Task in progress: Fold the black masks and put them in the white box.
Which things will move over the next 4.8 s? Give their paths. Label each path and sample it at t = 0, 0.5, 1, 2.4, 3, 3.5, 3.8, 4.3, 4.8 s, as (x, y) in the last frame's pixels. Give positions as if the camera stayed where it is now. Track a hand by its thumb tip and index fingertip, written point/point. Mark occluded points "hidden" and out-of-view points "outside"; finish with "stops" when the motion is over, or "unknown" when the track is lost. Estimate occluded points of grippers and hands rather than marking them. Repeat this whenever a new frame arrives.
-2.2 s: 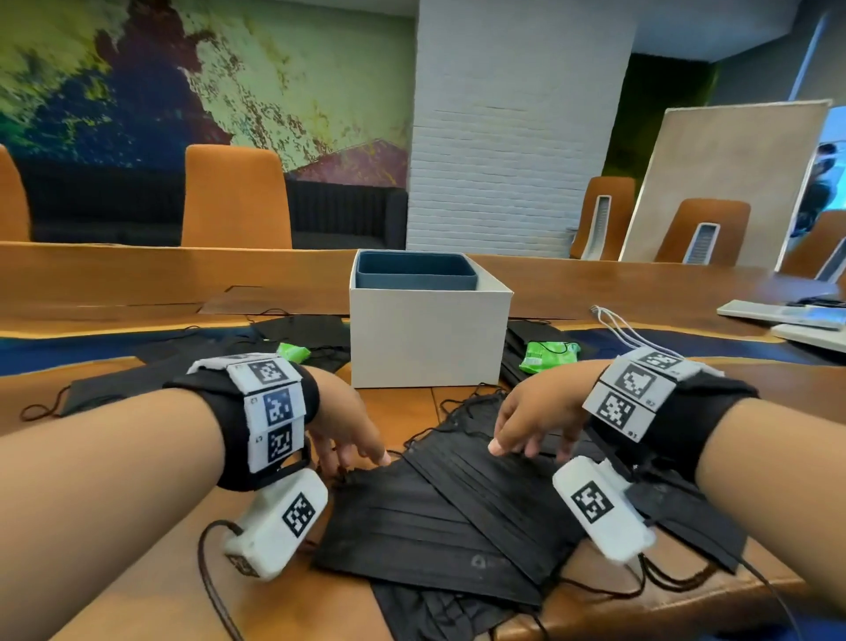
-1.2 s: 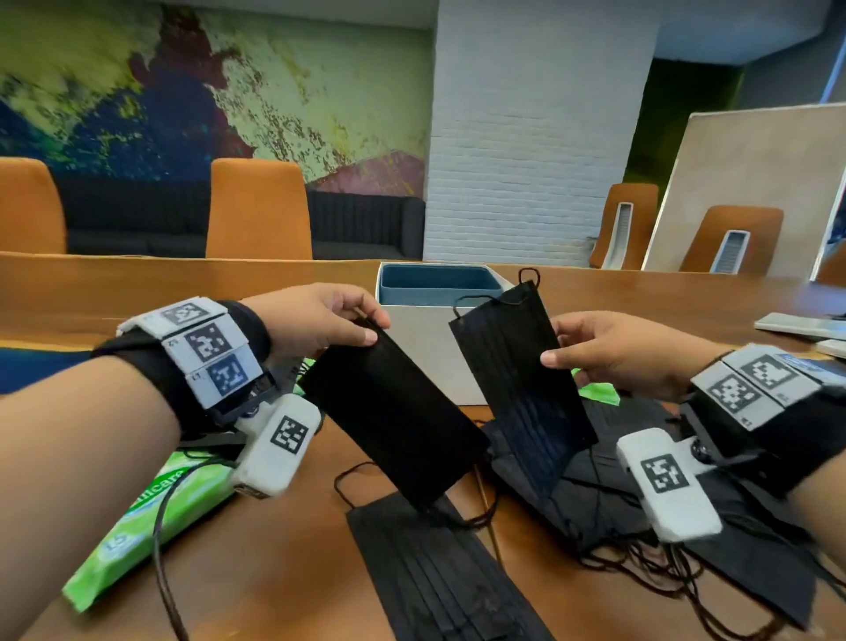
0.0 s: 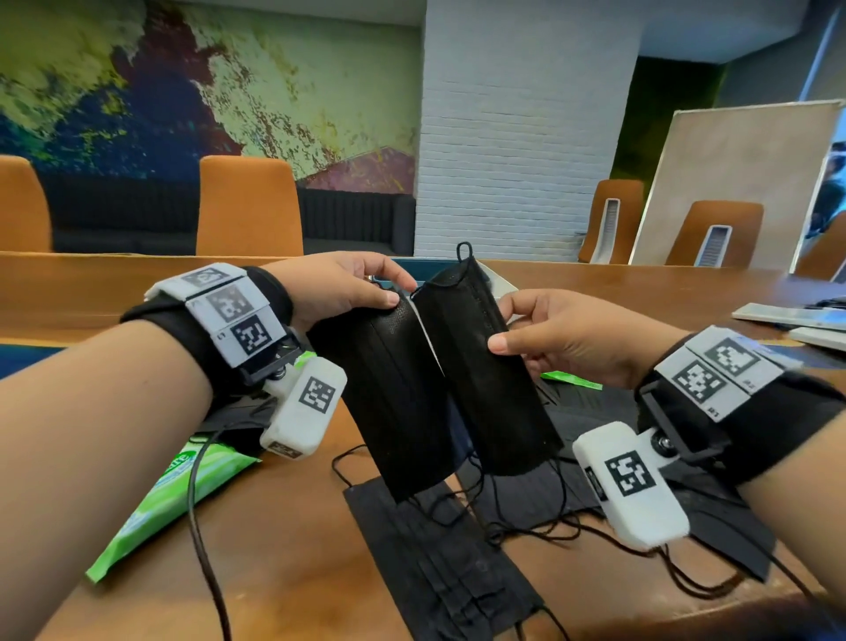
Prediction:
black face mask: (390, 403) (365, 380) (361, 375) (385, 338) (388, 355) (401, 369) (357, 328) (336, 280) (325, 280)
black face mask: (485, 370) (448, 357) (426, 391) (404, 337) hidden hidden hidden hidden hidden
black face mask: (439, 562) (439, 562) (439, 562) (439, 562) (439, 562) (439, 562) (439, 562) (430, 544) (435, 525)
left hand: (395, 301)/(414, 291) (386, 309)/(393, 309) (412, 291)/(429, 290) (351, 303)/(383, 305) (390, 316)/(398, 317) (401, 377)/(410, 364) (352, 326)/(368, 320) (328, 276)/(355, 279) (318, 274)/(339, 274)
right hand: (491, 348)/(498, 335) (469, 332)/(488, 317) (443, 367)/(452, 353) (433, 323)/(443, 319) (418, 342)/(441, 333) (404, 376)/(406, 359) (417, 360)/(422, 366) (409, 465)/(427, 452) (411, 430)/(421, 425)

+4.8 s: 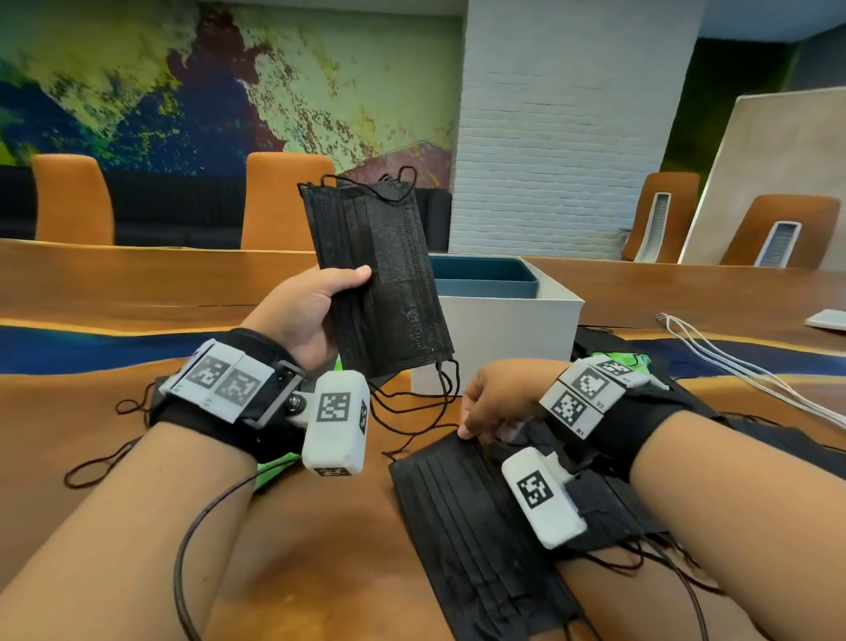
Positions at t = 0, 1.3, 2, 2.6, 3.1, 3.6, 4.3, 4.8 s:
black face mask: (377, 280) (443, 393) (445, 387) (451, 404) (443, 393) (441, 366) (464, 261) (509, 245)
black face mask: (478, 535) (443, 393) hidden hidden hidden hidden hidden hidden
left hand: (368, 273)/(388, 273) (428, 345)/(437, 382) (459, 410)/(459, 373) (444, 388)/(453, 351) (436, 390)/(444, 356) (422, 313)/(425, 332) (421, 250)/(440, 256) (429, 269)/(431, 264)
right hand: (457, 436)/(467, 431) (482, 319)/(495, 318) (471, 323)/(487, 302) (475, 342)/(466, 318) (455, 381)/(449, 355) (452, 398)/(450, 384) (500, 308)/(494, 286) (576, 264)/(570, 260)

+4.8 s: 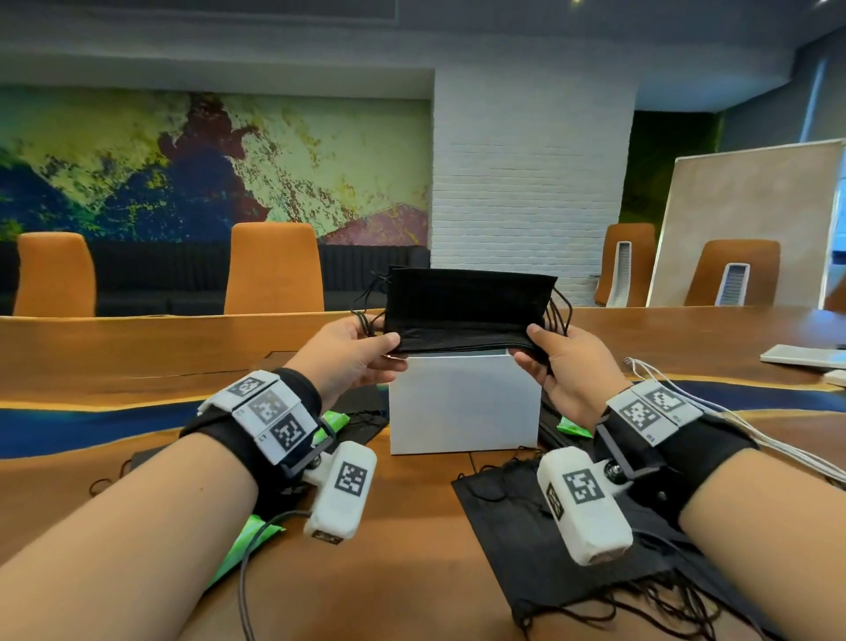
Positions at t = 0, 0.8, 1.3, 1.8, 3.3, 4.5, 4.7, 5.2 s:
black face mask: (468, 312) (456, 277) (444, 316) hidden hidden hidden hidden hidden
black face mask: (542, 549) (542, 549) (542, 549) (542, 549) (542, 549) (542, 549) (555, 568) (539, 564)
black face mask: hidden hidden hidden hidden (577, 495) (548, 496) (542, 500) (551, 499)
left hand: (398, 336)/(400, 332) (400, 360)/(409, 354) (399, 360)/(407, 350) (398, 359)/(404, 349) (457, 410)/(451, 433) (474, 493)/(455, 492) (480, 509)/(465, 502) (463, 506)/(452, 502)
right hand: (529, 325)/(523, 322) (506, 280)/(503, 283) (474, 305)/(477, 312) (474, 314)/(477, 314) (558, 431)/(576, 445) (542, 465)/(560, 467) (547, 474)/(559, 471) (549, 471)/(567, 461)

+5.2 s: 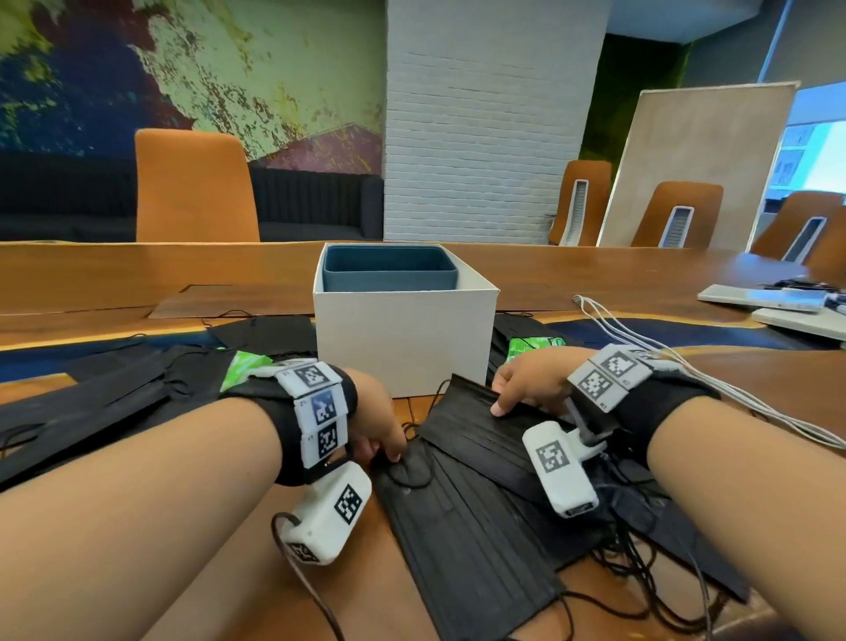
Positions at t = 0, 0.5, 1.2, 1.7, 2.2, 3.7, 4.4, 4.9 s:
black face mask: (463, 542) (373, 437) (316, 438) (314, 444) (342, 394) (316, 382) stops
black face mask: (489, 443) (510, 348) (385, 396) (365, 424) (378, 385) hidden hidden hidden
black face mask: hidden (523, 486) (523, 486) (523, 486) (523, 486) (523, 486) (490, 486) (499, 462)
left hand: (394, 454)/(382, 450) (346, 340)/(350, 334) (326, 338)/(339, 316) (330, 335)/(339, 299) (336, 325)/(373, 337) (354, 357)/(369, 343) (335, 350)/(352, 340) (332, 351)/(348, 340)
right hand: (489, 413)/(508, 403) (506, 319)/(515, 318) (399, 346)/(381, 345) (375, 375)/(366, 366) (408, 343)/(412, 323) (410, 319)/(417, 328) (484, 439)/(517, 426) (503, 386)/(504, 388)

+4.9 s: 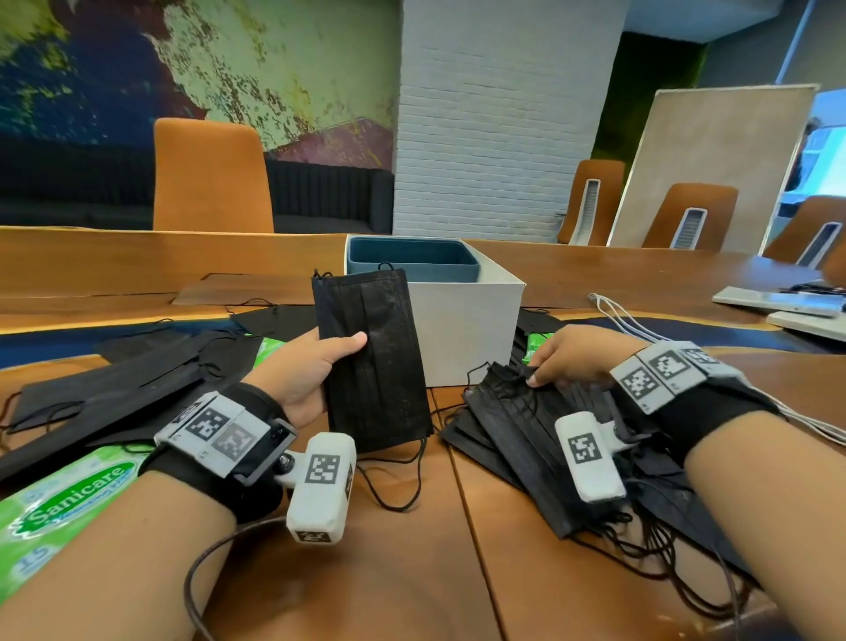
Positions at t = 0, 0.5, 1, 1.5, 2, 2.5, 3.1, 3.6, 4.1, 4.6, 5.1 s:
black face mask: (374, 359) (377, 364) (362, 366) (366, 370) (380, 367) (376, 370) (374, 365) (380, 368) (375, 365) (350, 368) (355, 380)
black face mask: (529, 449) (481, 326) (436, 340) (437, 370) (404, 361) (378, 366) (374, 364) (382, 366) (397, 360) (409, 353) (422, 383)
left hand: (364, 338)/(378, 329) (367, 340)/(384, 329) (360, 328)/(382, 335) (358, 325)/(386, 338) (352, 295)/(403, 325) (368, 315)/(387, 306) (374, 321)/(393, 325) (384, 355)/(388, 329) (387, 360)/(392, 331) (376, 336)/(389, 327) (347, 312)/(383, 323)
right hand: (528, 378)/(528, 380) (504, 269)/(473, 262) (471, 290)/(442, 275) (461, 331)/(447, 318) (427, 323)/(405, 308) (394, 312)/(379, 302) (417, 312)/(429, 296) (406, 291)/(406, 265) (425, 273)/(420, 265) (447, 267)/(437, 266) (443, 286)/(435, 289)

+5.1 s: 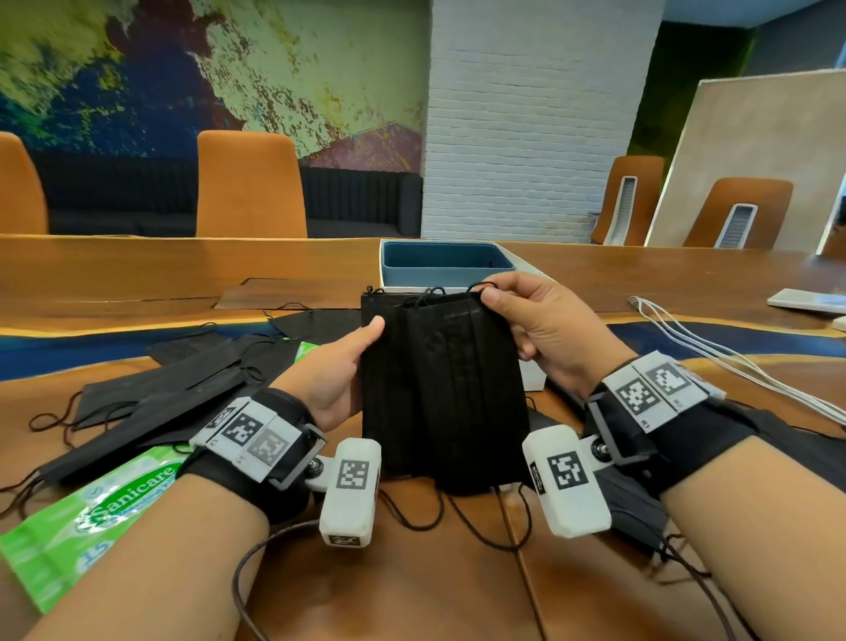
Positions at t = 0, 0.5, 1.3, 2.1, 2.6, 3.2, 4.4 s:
black face mask: (393, 386) (387, 370) (416, 386) (410, 374) (400, 350) (391, 330) (515, 168)
black face mask: (465, 393) (454, 366) (418, 386) hidden hidden hidden hidden
left hand: (385, 318)/(420, 329) (377, 310)/(402, 310) (382, 301)/(432, 322) (423, 357)/(431, 329) (396, 316)/(412, 305) (360, 285)/(394, 288) (391, 229)/(399, 231)
right hand: (482, 292)/(475, 296) (494, 254)/(493, 252) (458, 290)/(455, 292) (445, 334)/(432, 330) (466, 327)/(433, 334) (433, 364)/(420, 354) (577, 200)/(572, 202)

